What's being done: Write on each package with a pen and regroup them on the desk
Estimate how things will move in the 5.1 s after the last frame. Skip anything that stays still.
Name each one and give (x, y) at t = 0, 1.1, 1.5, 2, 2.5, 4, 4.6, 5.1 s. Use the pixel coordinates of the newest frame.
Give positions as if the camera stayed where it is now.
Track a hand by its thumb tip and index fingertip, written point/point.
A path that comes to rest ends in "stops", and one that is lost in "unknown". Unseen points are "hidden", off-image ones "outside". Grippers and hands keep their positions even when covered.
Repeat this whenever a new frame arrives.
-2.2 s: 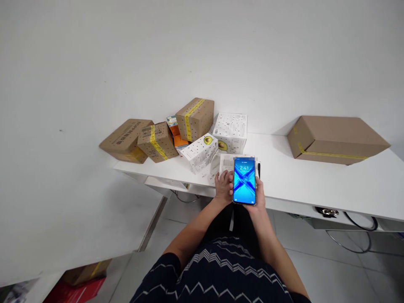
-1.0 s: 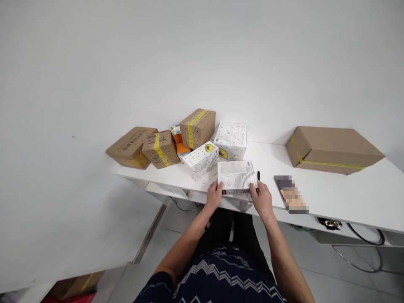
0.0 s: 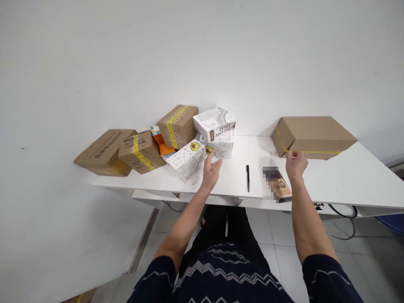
large cardboard box with yellow tape: (312, 137) (246, 161) (218, 170) (208, 165) (232, 167) (232, 177) (235, 180) (231, 175)
left hand: (221, 160)/(216, 151) (236, 201)/(214, 178) (205, 197)/(181, 184) (184, 190)/(167, 181) (201, 194)/(188, 181) (186, 195)/(195, 188) unknown

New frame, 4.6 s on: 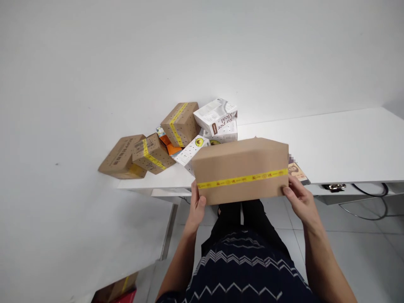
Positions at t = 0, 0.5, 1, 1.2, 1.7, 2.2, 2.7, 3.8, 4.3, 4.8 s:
large cardboard box with yellow tape: (242, 170) (237, 165) (233, 161) (233, 161) (236, 160) stops
black pen: hidden hidden hidden hidden hidden (306, 139) (259, 149) (250, 150) (339, 156) hidden
right hand: (283, 188)/(280, 174) (279, 178)/(273, 164) (280, 167)/(273, 160) (268, 167)/(266, 165) (273, 165)/(272, 163) (283, 144)/(278, 143) (237, 151)/(237, 154) (233, 153)/(234, 158) (317, 147)/(305, 155) (268, 172)/(267, 172)

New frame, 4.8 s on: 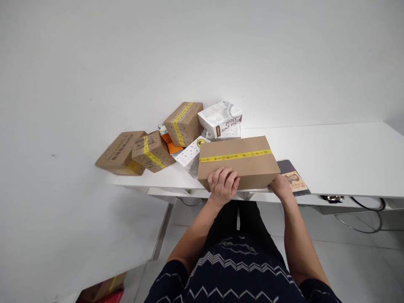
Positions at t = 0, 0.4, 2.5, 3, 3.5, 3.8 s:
smartphone: (292, 177) (289, 173) (237, 188) (241, 187) (312, 165) (288, 171)
right hand: (269, 178)/(267, 178) (281, 177)/(291, 170) (246, 177)/(226, 177) (252, 178)/(229, 178) (305, 172)/(315, 164) (280, 174)/(287, 167)

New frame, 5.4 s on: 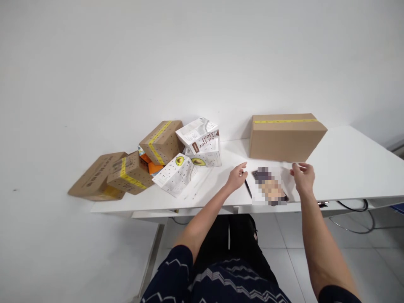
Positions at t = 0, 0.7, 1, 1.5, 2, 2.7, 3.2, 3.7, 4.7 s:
white Super Meal box: (198, 135) (198, 133) (198, 133) (198, 143) (215, 192) (215, 188) (213, 189) (203, 194) (208, 197)
left hand: (246, 172)/(247, 162) (195, 154)/(191, 138) (193, 153)/(192, 138) (186, 174)/(176, 152) (197, 203)/(201, 203) (200, 204)/(199, 201) (219, 212)/(217, 197) (212, 214)/(198, 207) (193, 208)/(198, 207)
right hand: (291, 162)/(295, 161) (276, 150)/(277, 151) (282, 155)/(284, 153) (283, 177)/(283, 174) (232, 204)/(232, 193) (232, 204)/(233, 194) (239, 203)/(236, 199) (236, 208)/(231, 205) (227, 216)/(227, 210)

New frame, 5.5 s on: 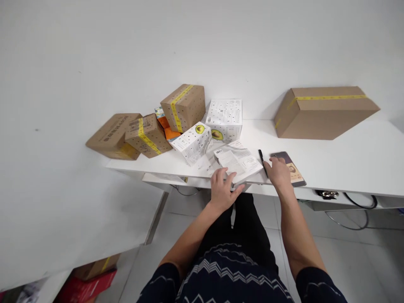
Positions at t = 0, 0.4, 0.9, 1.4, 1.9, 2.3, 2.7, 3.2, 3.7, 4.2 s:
smartphone: (290, 169) (290, 169) (290, 169) (290, 169) (290, 169) (290, 169) (290, 169) (290, 169) (285, 164) (275, 156)
black pen: (263, 162) (271, 155) (261, 142) (252, 148) (251, 148) (253, 147) (278, 146) (259, 165) hidden hidden
left hand: (242, 186)/(236, 175) (240, 186)/(238, 173) (253, 173)/(249, 166) (249, 172)/(248, 160) (247, 171)/(246, 160) (247, 171)/(243, 161) (246, 170)/(244, 161) stops
right hand: (265, 162)/(268, 161) (269, 162)/(270, 164) (250, 141)/(245, 145) (239, 148)/(239, 151) (238, 149)/(239, 151) (240, 148)/(240, 151) (265, 148)/(263, 155) (259, 163)/(262, 164) (276, 166)/(287, 161) (286, 150)/(269, 149)

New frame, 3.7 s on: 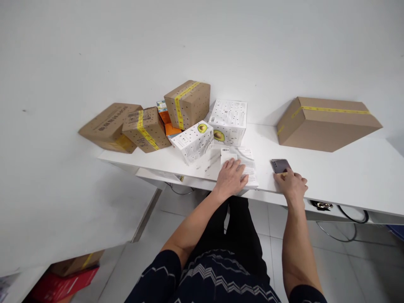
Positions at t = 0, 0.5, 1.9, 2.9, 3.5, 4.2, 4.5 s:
smartphone: (285, 172) (279, 164) (248, 165) (283, 172) (295, 187) stops
white Super Meal box: (239, 166) (239, 166) (239, 166) (239, 166) (239, 166) (277, 140) (280, 128)
left hand: (246, 175)/(245, 166) (244, 173)/(244, 167) (227, 173)/(235, 170) (232, 169)/(240, 167) (218, 179)/(218, 178) (223, 168)/(224, 164) (226, 172)/(227, 171)
right hand: (276, 174)/(286, 169) (290, 158)/(272, 155) (255, 158)/(239, 160) (290, 166)/(277, 163) (261, 183)/(266, 171) (269, 158)/(288, 152) (273, 138)/(290, 134)

